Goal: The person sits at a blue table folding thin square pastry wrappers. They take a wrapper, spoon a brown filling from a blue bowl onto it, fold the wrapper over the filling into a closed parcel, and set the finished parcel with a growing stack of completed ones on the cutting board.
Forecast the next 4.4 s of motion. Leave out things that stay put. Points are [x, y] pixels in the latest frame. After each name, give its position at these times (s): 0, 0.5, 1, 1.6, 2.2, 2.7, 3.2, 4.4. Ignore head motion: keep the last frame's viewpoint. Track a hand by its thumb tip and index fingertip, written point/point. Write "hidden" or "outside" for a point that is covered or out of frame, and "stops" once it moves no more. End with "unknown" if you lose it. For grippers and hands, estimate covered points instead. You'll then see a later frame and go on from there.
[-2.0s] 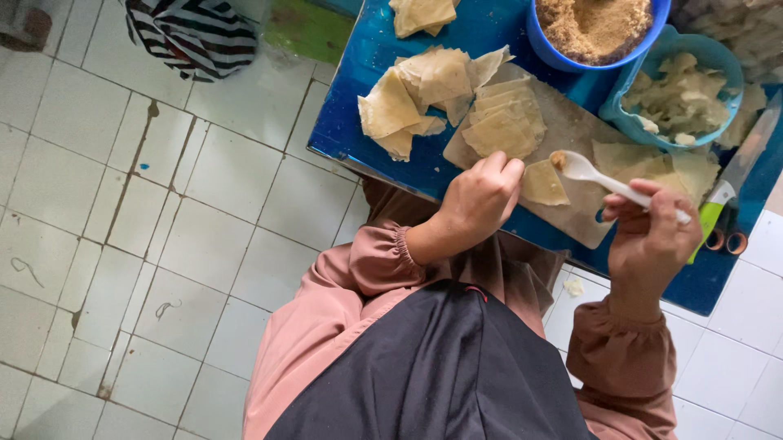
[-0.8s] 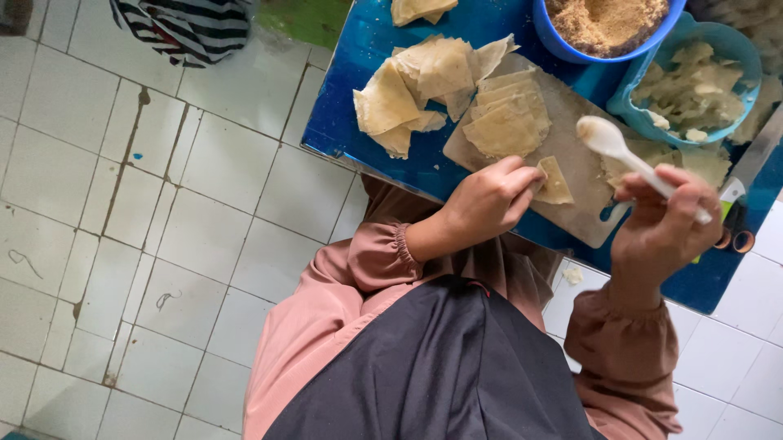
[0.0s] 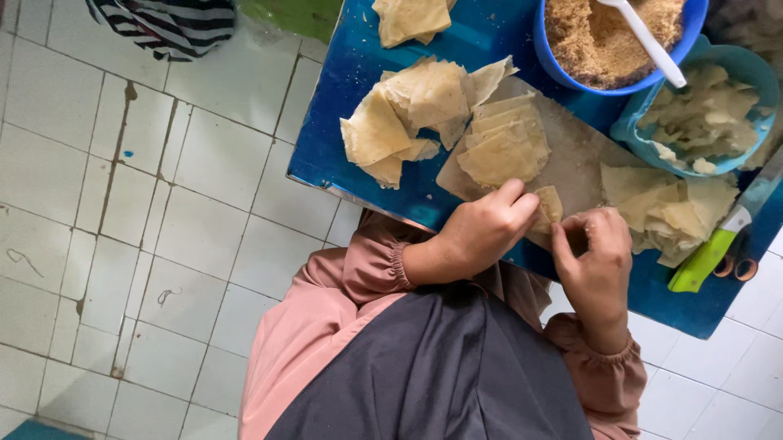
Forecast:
thin square pastry wrapper: [546, 209] [545, 201] [542, 204] [543, 200] [551, 197] [550, 202] [555, 197] outside
left hand: [535, 215]/[526, 212] [526, 220]/[540, 204] [510, 225]/[528, 211] [514, 213]/[524, 204] [531, 212]/[548, 199] [529, 198]/[530, 189] [530, 211]/[550, 193] [484, 146]/[488, 114]
right hand: [556, 226]/[571, 225] [546, 223]/[555, 213] [546, 221]/[552, 215] [545, 211]/[553, 208] [550, 205]/[556, 202] [545, 214]/[553, 201] [553, 208]/[557, 195] outside

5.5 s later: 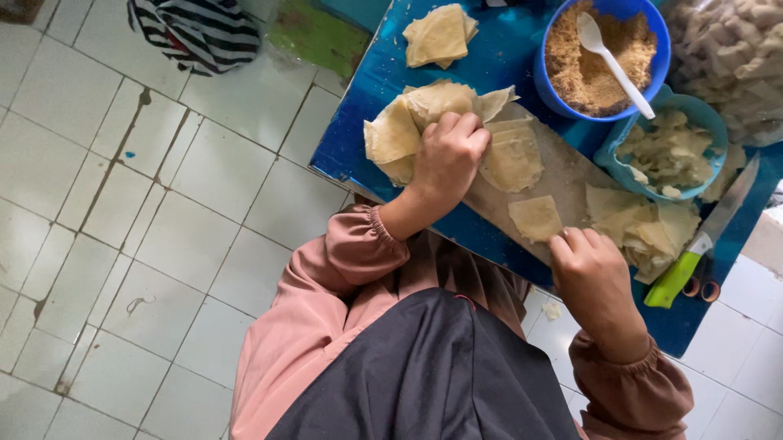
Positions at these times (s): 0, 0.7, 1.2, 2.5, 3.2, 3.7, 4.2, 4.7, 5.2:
white plastic spoon: [614, 66] [643, 87] [664, 71] [628, 151] [598, 79] stops
thin square pastry wrapper: [535, 219] [535, 219] [535, 219] [542, 220] [538, 215] [536, 220] [542, 209] [545, 207] [546, 203]
left hand: [488, 146]/[489, 139] [512, 205]/[516, 198] [515, 206]/[517, 196] [525, 219]/[546, 195] [526, 220]/[531, 206] [527, 222]/[537, 208] [520, 228]/[526, 219] [526, 216]/[527, 209] [542, 210]/[545, 203]
right hand: [558, 244]/[552, 230] [674, 95]/[674, 92] [697, 53]/[670, 61] [614, 183]/[623, 175] [552, 227]/[563, 229] [542, 221]/[550, 214] [543, 226]/[547, 224] [544, 221]/[548, 218] [542, 219]/[548, 214]

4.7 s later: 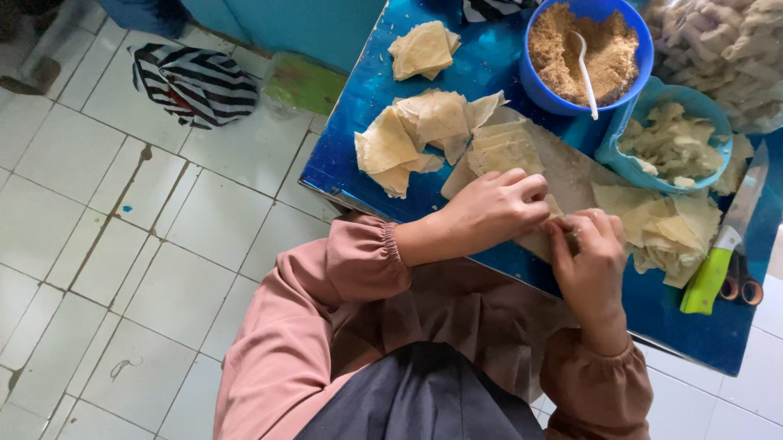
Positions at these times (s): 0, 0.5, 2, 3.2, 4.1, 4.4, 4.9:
thin square pastry wrapper: [549, 213] [550, 209] [546, 215] [540, 198] hidden hidden hidden
thin square pastry wrapper: hidden hidden hidden hidden [510, 170] [513, 167] [538, 214]
left hand: [531, 223]/[531, 216] [547, 214]/[550, 207] [525, 230]/[536, 216] [513, 185]/[534, 141] [489, 146]/[480, 146] [493, 144]/[482, 135] [486, 155]/[487, 149]
right hand: [551, 228]/[555, 224] [549, 224]/[554, 219] [550, 227]/[555, 219] [543, 209]/[548, 195] [738, 98]/[735, 92] [532, 212]/[520, 189] [589, 209]/[587, 185]

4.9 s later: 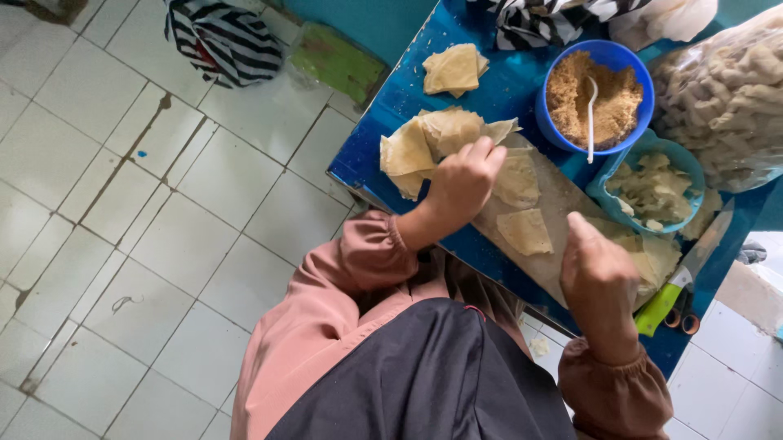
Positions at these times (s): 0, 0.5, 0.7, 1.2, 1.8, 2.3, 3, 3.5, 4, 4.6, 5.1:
white plastic spoon: [591, 119] [609, 94] [622, 110] [647, 133] [547, 264] [596, 141] [586, 116] stops
left hand: [494, 170]/[495, 166] [509, 220]/[510, 214] [506, 223]/[507, 217] [509, 222]/[513, 210] [508, 226]/[515, 204] [521, 229]/[530, 211] [515, 235]/[507, 228] [516, 236]/[511, 223] [514, 235]/[508, 226] [503, 240]/[514, 229] [516, 235]/[513, 227]
right hand: [571, 235]/[573, 215] [616, 98]/[616, 93] [639, 103]/[625, 109] [694, 141]/[670, 136] [558, 285]/[556, 274] [578, 181]/[585, 161] [548, 239]/[556, 234] [536, 235]/[553, 227] [536, 239]/[550, 226] [528, 253]/[527, 241] [529, 238]/[535, 237]

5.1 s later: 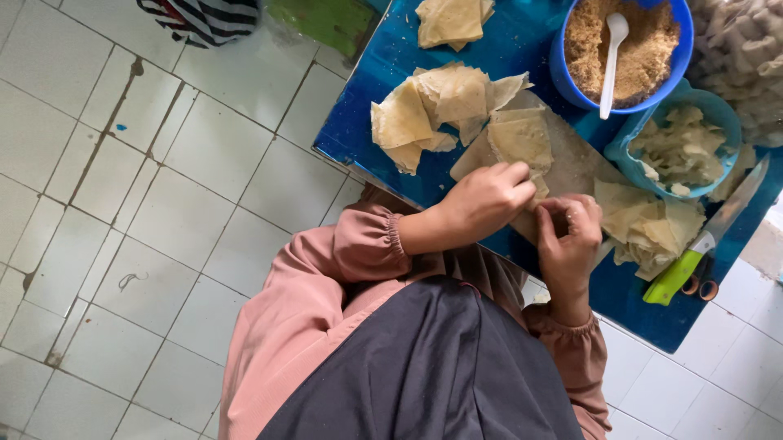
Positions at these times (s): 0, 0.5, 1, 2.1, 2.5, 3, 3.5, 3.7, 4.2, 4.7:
thin square pastry wrapper: [537, 196] [536, 194] [533, 189] [542, 200] [536, 189] [613, 158] hidden hidden hidden hidden
thin square pastry wrapper: hidden hidden hidden hidden hidden hidden [526, 148] [526, 148] [537, 196] [542, 198]
left hand: [524, 206]/[522, 198] [519, 197]/[519, 191] [528, 191]/[539, 176] [519, 204]/[536, 190] [517, 193]/[537, 170] [507, 148]/[523, 112] [495, 133]/[505, 125] [508, 113]/[508, 114] [511, 108]/[513, 106] [522, 189]/[527, 183]
right hand: [539, 209]/[545, 208] [537, 207]/[542, 204] [534, 206]/[540, 199] [533, 205]/[542, 195] [537, 198]/[543, 188] [625, 171]/[633, 170] [671, 174]/[686, 164] [543, 191]/[541, 168] [563, 229]/[557, 207] [617, 93]/[616, 85]

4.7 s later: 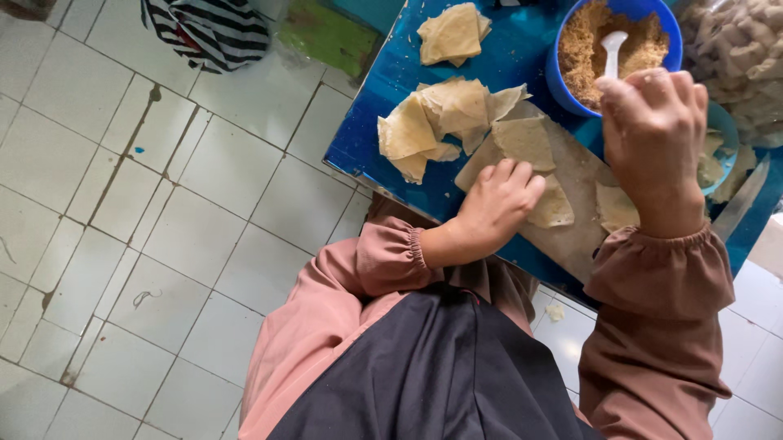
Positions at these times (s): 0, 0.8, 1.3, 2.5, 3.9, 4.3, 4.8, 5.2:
white plastic spoon: [611, 73] [689, 73] [596, 217] [589, 233] [614, 72] stops
left hand: [525, 196]/[529, 189] [517, 197]/[528, 182] [510, 198]/[526, 174] [516, 201]/[531, 170] [527, 213]/[524, 203] [527, 218]/[521, 204] [515, 217]/[528, 206] [508, 220]/[519, 207]
right hand: [611, 101]/[610, 94] [758, 83]/[729, 82] [648, 230]/[627, 227] [626, 249]/[614, 245] [556, 217]/[571, 219] [556, 213]/[561, 204] [546, 231]/[543, 210] [538, 227]/[541, 208]

